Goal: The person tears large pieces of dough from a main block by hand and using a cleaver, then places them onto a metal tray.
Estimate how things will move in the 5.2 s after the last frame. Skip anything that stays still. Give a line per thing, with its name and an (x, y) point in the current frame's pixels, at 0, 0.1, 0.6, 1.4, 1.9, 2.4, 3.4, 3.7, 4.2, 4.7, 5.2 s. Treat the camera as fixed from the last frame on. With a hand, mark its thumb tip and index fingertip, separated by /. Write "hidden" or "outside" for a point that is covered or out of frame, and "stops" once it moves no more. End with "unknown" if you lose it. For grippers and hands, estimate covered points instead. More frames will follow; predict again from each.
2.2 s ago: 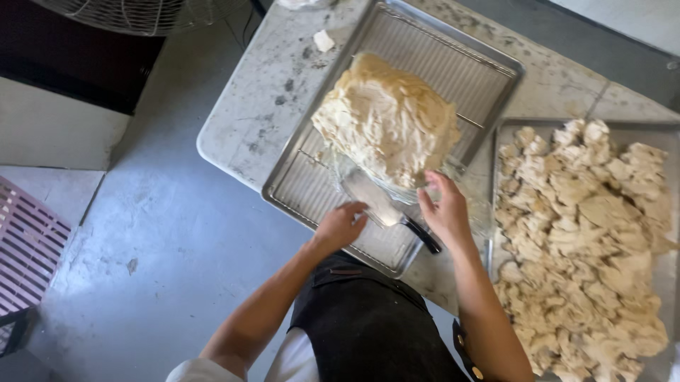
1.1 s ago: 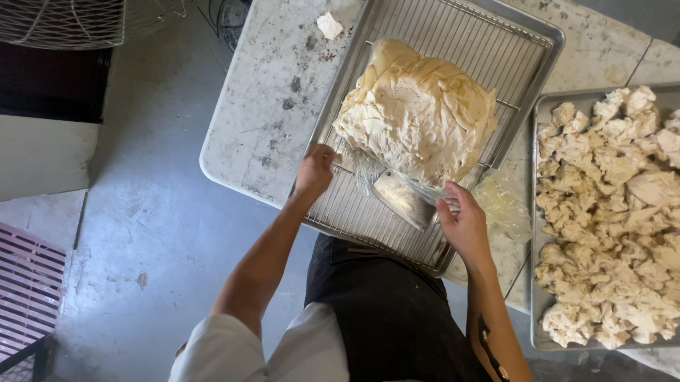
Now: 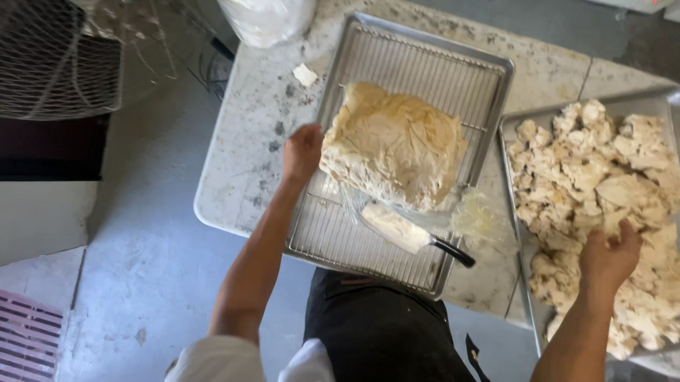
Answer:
large dough block: (393, 146) (393, 146) (393, 146) (393, 146) (393, 146) (393, 146) (399, 152) (396, 154) (395, 152) (394, 167) (383, 152)
black-handled cleaver: (412, 235) (412, 235) (420, 229) (418, 214) (416, 200) (416, 200) (402, 241) (403, 243) (444, 262) stops
large plastic wrap sheet: (356, 205) (356, 205) (356, 205) (356, 205) (356, 205) (356, 205) (356, 205) (356, 205) (361, 208) (324, 139) (331, 122)
small dough scrap: (305, 74) (305, 74) (351, 118) (456, 218) (471, 223) (464, 223) hidden hidden hidden hidden hidden
left hand: (315, 134)/(317, 130) (305, 103)/(309, 93) (304, 96)/(302, 81) (439, 202)/(444, 211) (474, 217)/(462, 214) (463, 194)/(460, 217) (417, 96)/(392, 98) (411, 99)/(391, 109) (414, 98)/(402, 102) (393, 139)/(376, 152) (332, 139)/(343, 151)
right hand: (597, 232)/(622, 224) (567, 236)/(587, 225) (469, 255)/(476, 243) (450, 231)/(454, 212) (466, 230)/(469, 216) (461, 238)/(465, 225) (426, 255)/(426, 239) (435, 252)/(443, 234) (463, 152)/(457, 151) (443, 164)/(437, 158) (416, 154)/(443, 147)

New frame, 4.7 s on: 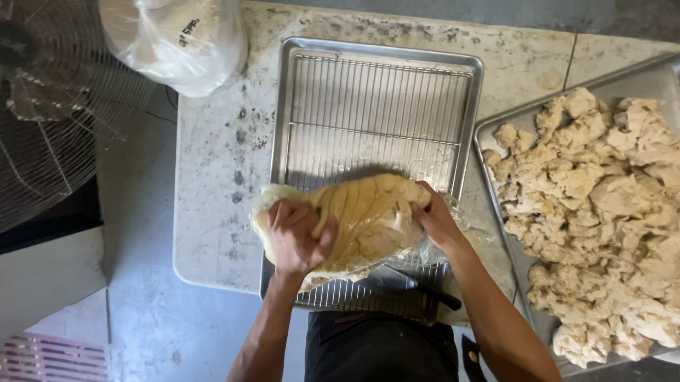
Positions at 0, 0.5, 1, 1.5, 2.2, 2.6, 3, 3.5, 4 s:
large dough block: (348, 225) (316, 241) (363, 214) (375, 234) (369, 257) (369, 257) (369, 257) (379, 234) (374, 246)
large plastic wrap sheet: (271, 207) (255, 222) (320, 190) (331, 223) (204, 151) (360, 180) (431, 115) (403, 165) (403, 165)
small crumpled plastic wrap: (475, 244) (475, 244) (475, 244) (475, 244) (460, 224) (462, 221) (516, 201) stops
left hand: (329, 215)/(318, 227) (260, 236)/(274, 245) (332, 259)/(327, 272) (369, 206)/(371, 197) outside (230, 72)/(237, 62) (424, 114)/(420, 101) (338, 196)/(333, 170) (333, 196)/(326, 175)
right hand: (407, 204)/(402, 194) (348, 243)/(378, 229) (407, 264)/(430, 267) (414, 263)/(427, 271) (459, 235)/(468, 217) (479, 202)/(474, 193) (427, 130)/(451, 89) (478, 234)/(479, 227) (435, 231)/(470, 215)

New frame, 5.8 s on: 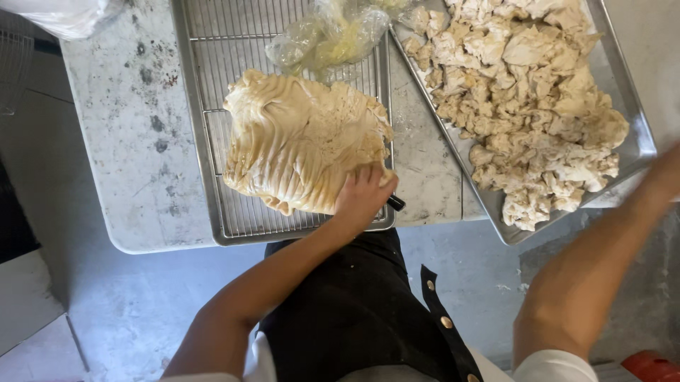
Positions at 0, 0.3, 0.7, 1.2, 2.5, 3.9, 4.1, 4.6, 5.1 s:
large dough block: (308, 143) (313, 139) (310, 136) (322, 139) (323, 130) (326, 139) (329, 141) (307, 131) (310, 135)
black-handled cleaver: (395, 203) (395, 203) (395, 203) (395, 203) (395, 203) hidden (381, 213) (535, 190) (391, 97)
left hand: (377, 202)/(393, 175) (382, 188)/(390, 177) (379, 170)/(375, 169) (358, 181)/(344, 135) (326, 167)/(313, 129) (278, 142)/(282, 127) (274, 135)/(277, 126) (280, 148)/(281, 127) (316, 100)/(298, 54)
right hand: (613, 100)/(662, 84) (493, 162)/(510, 152) (342, 216)/(384, 159) (375, 181)/(378, 173) (540, 154)/(557, 149) (368, 204)/(375, 193) (379, 221)/(388, 215) (517, 244)/(513, 240) (393, 123)/(394, 131)

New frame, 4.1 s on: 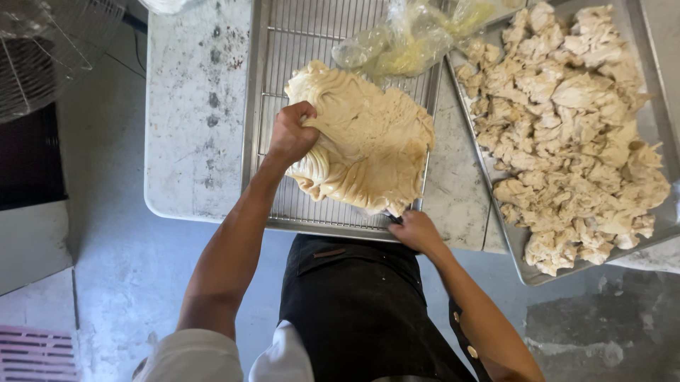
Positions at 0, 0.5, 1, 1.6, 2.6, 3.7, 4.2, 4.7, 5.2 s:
large dough block: (361, 139) (337, 122) (341, 127) (366, 112) (347, 113) (322, 119) (335, 111) (354, 121) (342, 127)
black-handled cleaver: (395, 219) (552, 211) (427, 102) (388, 107) (337, 70) (343, 70) (332, 151) (318, 117) (329, 187)
left hand: (309, 128)/(313, 120) (313, 140)/(317, 120) (353, 100)/(342, 56) (319, 73)/(320, 62) (291, 80)/(283, 71) (305, 115)/(268, 87) (306, 133)/(304, 117) (295, 138)/(296, 130) (302, 146)/(276, 103)
right hand: (392, 226)/(401, 221) (530, 262)/(525, 258) (427, 129)/(425, 137) (390, 108)/(386, 124) (346, 69)/(352, 83) (349, 79)/(350, 80) (341, 184)/(355, 175) (323, 135)/(337, 132) (333, 218)/(348, 206)

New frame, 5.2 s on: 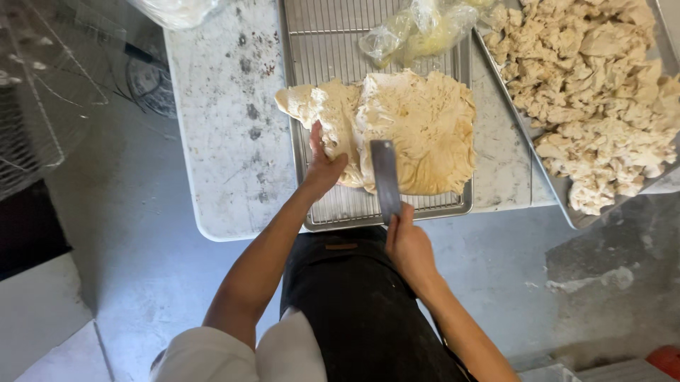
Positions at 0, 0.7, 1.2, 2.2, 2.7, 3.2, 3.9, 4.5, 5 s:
black-handled cleaver: (388, 191) (356, 199) (352, 141) (353, 158) (373, 212) (388, 85) (408, 85) (428, 85) (428, 85)
thick dough strip: hidden (318, 124) (325, 133) (325, 132) (300, 145) (239, 85) (404, 96) (352, 121) (343, 117)
dough chunk: hidden hidden hidden hidden hidden hidden hidden (446, 144) outside
left hand: (345, 157)/(312, 120) (322, 149)/(295, 117) (338, 119)/(324, 81) (317, 127)/(297, 90) (285, 140)/(267, 109) (233, 112)/(162, 26) (370, 102)/(321, 58) (408, 163)/(411, 128) (403, 147)/(406, 127)
right hand: (392, 220)/(403, 207) (359, 227)/(366, 221) (341, 176)/(360, 157) (359, 190)/(368, 180) (387, 239)/(396, 233) (384, 134)/(394, 94) (435, 136)/(450, 95) (428, 152)/(431, 135) (585, 220)/(594, 193)

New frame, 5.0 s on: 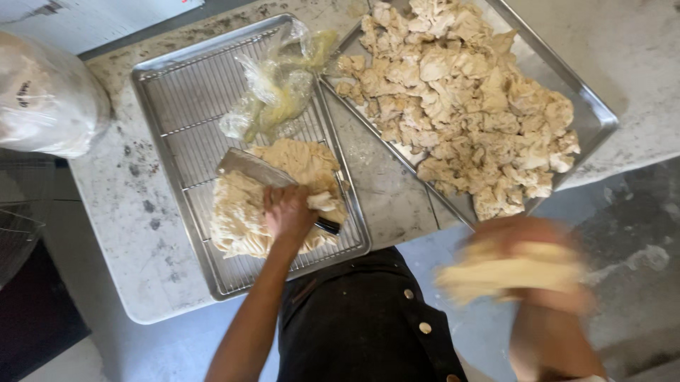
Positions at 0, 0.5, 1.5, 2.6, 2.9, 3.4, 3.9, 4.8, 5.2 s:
large plastic wrap sheet: (266, 98) (266, 98) (266, 98) (266, 98) (266, 98) (266, 98) (266, 98) (251, 71) (191, 114)
small crumpled plastic wrap: (316, 48) (316, 48) (316, 48) (316, 48) (316, 48) (316, 48) (316, 48) (314, 34) (279, 63)
thick dough strip: (246, 210) (250, 211) (248, 206) (250, 214) (274, 227) (261, 302) (206, 244) (254, 258) (241, 249)
dough chunk: (510, 272) (448, 93) hidden hidden hidden hidden hidden hidden hidden
dough chunk: hidden hidden hidden hidden hidden (443, 251) (531, 8) (346, 65) (346, 65)
left hand: (316, 213)/(310, 195) (285, 220)/(277, 188) (273, 213)/(270, 189) (267, 232)/(234, 207) (279, 243)/(244, 214) (244, 346)/(254, 297) (190, 264)/(211, 241) (251, 275)/(256, 257) (234, 266)/(245, 254)
right hand: (447, 256)/(446, 228) (420, 130)/(433, 109) (430, 261)/(417, 229) (268, 223)/(259, 200) (299, 237)/(282, 225) (450, 251)/(425, 247) (513, 58)/(556, 2) (233, 97)/(233, 75) (204, 149)/(199, 115)

